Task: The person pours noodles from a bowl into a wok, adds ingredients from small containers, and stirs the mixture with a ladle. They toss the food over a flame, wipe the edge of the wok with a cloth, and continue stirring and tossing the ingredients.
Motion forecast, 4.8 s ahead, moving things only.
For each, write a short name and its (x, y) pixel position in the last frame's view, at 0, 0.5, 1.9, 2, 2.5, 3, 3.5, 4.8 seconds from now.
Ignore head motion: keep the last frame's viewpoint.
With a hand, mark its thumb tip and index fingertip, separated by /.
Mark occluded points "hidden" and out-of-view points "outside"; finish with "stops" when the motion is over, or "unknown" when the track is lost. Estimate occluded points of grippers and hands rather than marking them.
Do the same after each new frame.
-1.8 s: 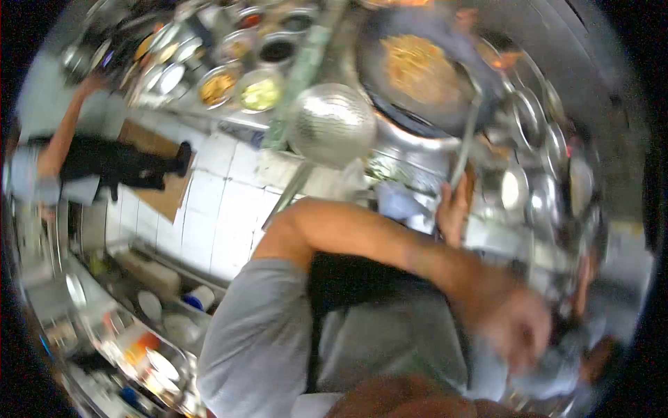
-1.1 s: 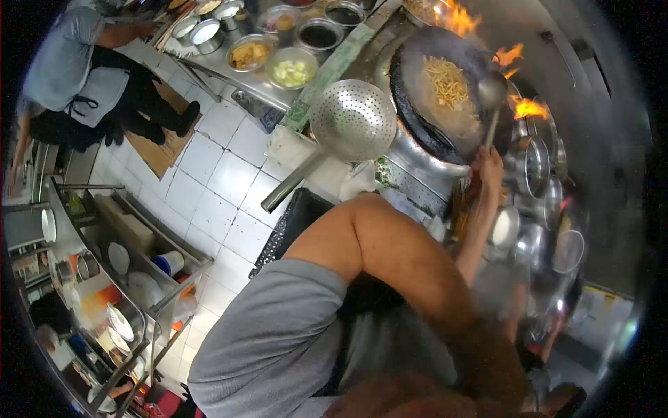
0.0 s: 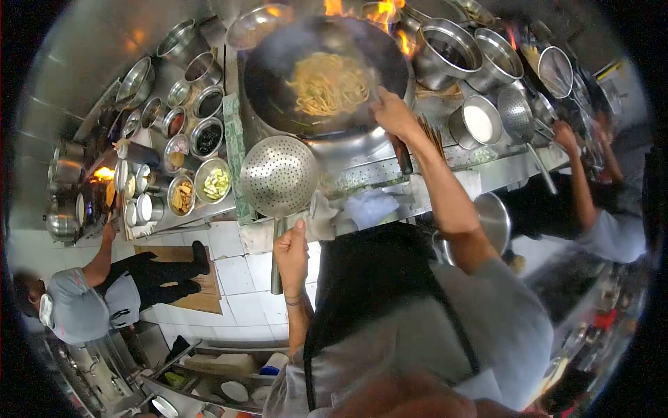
black wok: (327, 78) (327, 78) (326, 74) (328, 76) (330, 93) (323, 84) (329, 102) (335, 80)
long metal ladle: (380, 102) (409, 101) (422, 88) (406, 114) (427, 132) (426, 128) (410, 102) (398, 105)
left hand: (298, 223)/(305, 248) (348, 183)/(342, 188) (359, 120)/(351, 130) (356, 120)/(348, 130) (370, 129)/(357, 142) (362, 142)/(354, 153) (368, 168)/(360, 177) (321, 220)/(310, 214)
right hand: (375, 108)/(374, 93) (444, 143)/(437, 120) (445, 145)/(446, 118) (428, 160)/(430, 138) (469, 155)/(460, 134) (472, 158)/(462, 134) (443, 131)/(435, 108) (402, 122)/(397, 116)

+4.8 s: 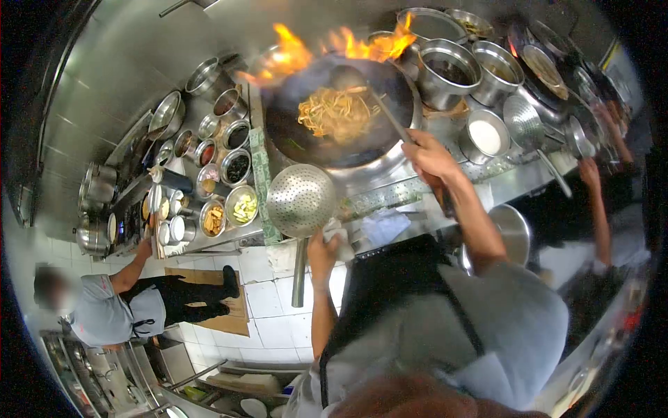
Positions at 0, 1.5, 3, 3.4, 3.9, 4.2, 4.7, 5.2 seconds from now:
black wok: (339, 111) (323, 117) hidden (347, 157) (344, 147) (338, 148) (333, 143) (340, 144)
long metal ladle: (397, 127) (404, 122) (425, 147) (417, 140) (404, 129) (414, 137) (413, 142) (412, 122)
white cloth: (336, 236) (333, 164) (358, 168) (355, 182) (349, 166) (354, 178) (351, 169) (351, 180)
left hand: (338, 238)/(328, 234) (327, 141)/(334, 147) (356, 157)/(367, 163) (354, 173)/(362, 175) (348, 154)/(355, 158) (354, 166)/(362, 171) (348, 153)/(356, 158) (350, 165)/(357, 171)
right hand: (401, 143)/(398, 138) (463, 158)/(440, 131) (455, 164)/(438, 144) (449, 157)/(430, 139) (437, 146)/(420, 127) (445, 153)/(430, 134) (451, 160)/(434, 141) (437, 156)/(430, 132)

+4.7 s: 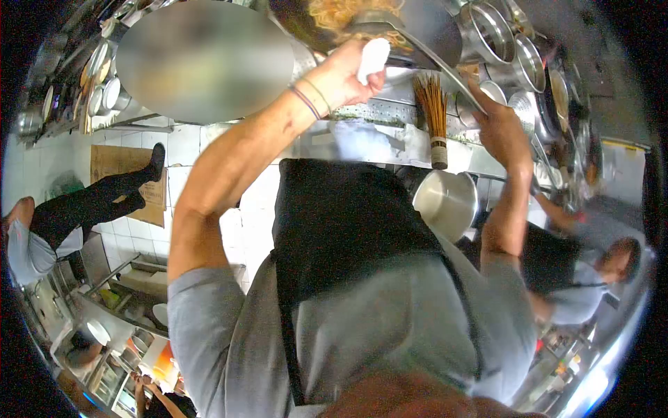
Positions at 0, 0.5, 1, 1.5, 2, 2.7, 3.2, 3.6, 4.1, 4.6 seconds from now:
black wok: (365, 23) (365, 30) (367, 26) (350, 22) (367, 37) (356, 38) (361, 12) (361, 12) (365, 14) (390, 17)
long metal ladle: (447, 71) (453, 53) (420, 56) (412, 53) (468, 77) (463, 62) (434, 57) (428, 45) (448, 57) (467, 95)
white cloth: (373, 60) (357, 74) (357, 53) (356, 54) (372, 82) (357, 107) (354, 58) (356, 58) (354, 57) (388, 81)
left hand: (370, 43)/(378, 53) (358, 58)/(363, 69) (357, 35)/(364, 44) (355, 31)/(364, 45) (369, 61)/(377, 68) (359, 77)/(361, 85) (352, 39)/(361, 47) (355, 38)/(362, 46) (355, 42)/(360, 48) (387, 60)/(392, 68)
right hand: (478, 111)/(469, 84) (461, 98)/(466, 73) (414, 59)/(421, 59) (397, 35)/(389, 32) (485, 118)/(488, 101) (474, 88)/(475, 64) (426, 62)/(434, 52) (418, 38)/(415, 35) (468, 81)/(455, 53) (499, 140)/(492, 111)

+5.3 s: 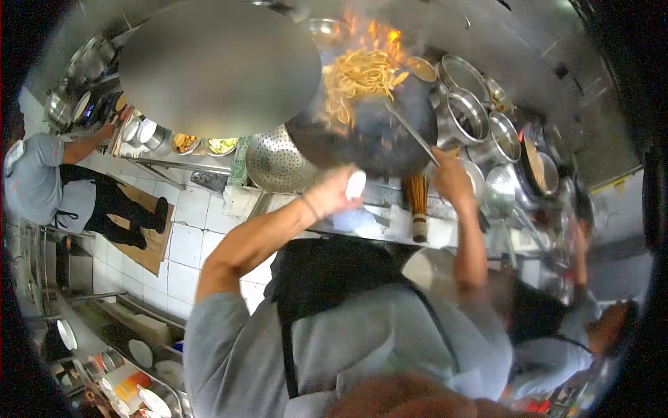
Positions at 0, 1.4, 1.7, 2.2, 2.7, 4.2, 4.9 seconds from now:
black wok: (362, 117) (358, 121) (360, 99) (364, 118) (363, 103) (359, 100) (371, 104)
long metal ladle: (420, 141) (413, 133) (426, 119) (409, 138) (416, 141) (409, 137) (401, 135)
white cloth: (355, 185) (353, 190) (355, 142) (371, 179) (362, 143) (320, 181) (355, 138)
left hand: (357, 158)/(360, 168) (355, 164)/(357, 171) (356, 126)/(359, 131) (367, 151)/(371, 158) (361, 134)/(365, 140) (322, 160)/(330, 169) (352, 118)/(361, 127)
right hand: (437, 167)/(433, 147) (432, 161)/(429, 140) (436, 145)/(433, 124) (425, 158)/(421, 138) (437, 162)/(431, 144) (401, 155)/(410, 143) (406, 143)/(395, 123)

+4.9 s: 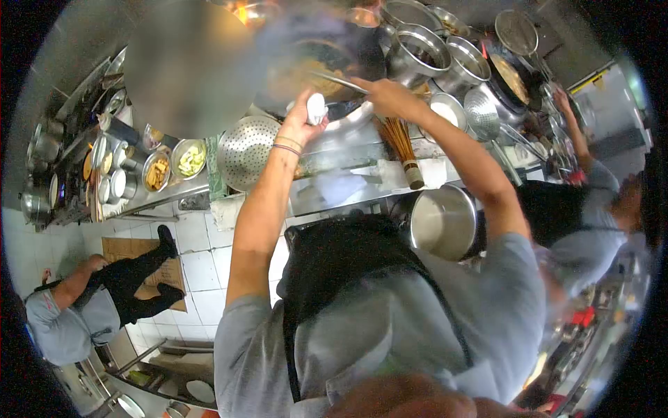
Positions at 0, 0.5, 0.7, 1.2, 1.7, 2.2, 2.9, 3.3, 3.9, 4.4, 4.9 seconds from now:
black wok: (318, 69) (311, 80) (308, 95) (311, 99) (308, 75) (317, 81) (304, 67) (301, 72) (307, 84) (305, 82) (303, 68)
long metal ladle: (360, 89) (417, 117) (404, 118) (384, 95) (395, 108) (450, 68) (376, 58) (373, 94) (397, 106) (381, 90) (426, 72)
white cloth: (315, 109) (328, 117) (340, 125) (320, 110) (317, 111) (331, 112) (322, 118) (317, 113) (338, 126) (326, 120) (314, 113)
left hand: (305, 89)/(318, 95) (322, 109)/(328, 110) (330, 112)/(340, 113) (315, 104)/(324, 108) (314, 99)/(321, 102) (322, 97)/(330, 101) (316, 101)/(322, 104) (315, 101)/(318, 103) (328, 110)/(337, 110) (319, 113)/(327, 114) (309, 99)/(314, 102)
right hand: (369, 95)/(350, 79) (449, 142)/(438, 119) (437, 136)/(423, 115) (409, 109)/(395, 91) (394, 135)/(402, 112) (453, 67)/(455, 74) (375, 67)/(373, 56) (400, 108)/(385, 90) (443, 129)/(426, 108) (413, 108)/(398, 89) (462, 99)/(446, 76)

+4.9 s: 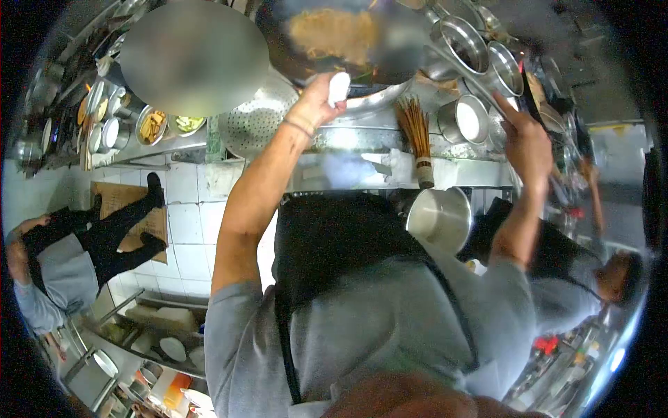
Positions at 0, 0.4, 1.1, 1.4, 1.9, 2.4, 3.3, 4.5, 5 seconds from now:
black wok: (339, 38) (355, 42) (357, 36) (354, 42) (342, 65) (344, 78) (356, 76) (344, 57) (345, 41)
long metal ladle: (475, 82) (416, 65) (381, 58) (422, 84) (443, 112) (456, 84) (413, 92) (415, 75) (410, 70)
white cloth: (338, 89) (335, 90) (333, 90) (330, 87) (362, 110) (344, 104) (355, 120) (348, 116) (337, 93)
left hand: (335, 71)/(341, 76) (334, 70)/(339, 77) (331, 67)/(337, 77) (332, 73)/(339, 77) (357, 93)/(366, 98) (338, 91)/(345, 97) (349, 96)/(356, 102) (344, 98)/(348, 101) (328, 73)/(338, 82)
right hand: (504, 122)/(495, 93) (420, 92)/(423, 75) (371, 54)/(364, 54) (441, 105)/(426, 79) (480, 153)/(472, 128) (460, 99)/(458, 75) (426, 109)/(418, 87) (432, 97)/(425, 74) (401, 72)/(409, 63)

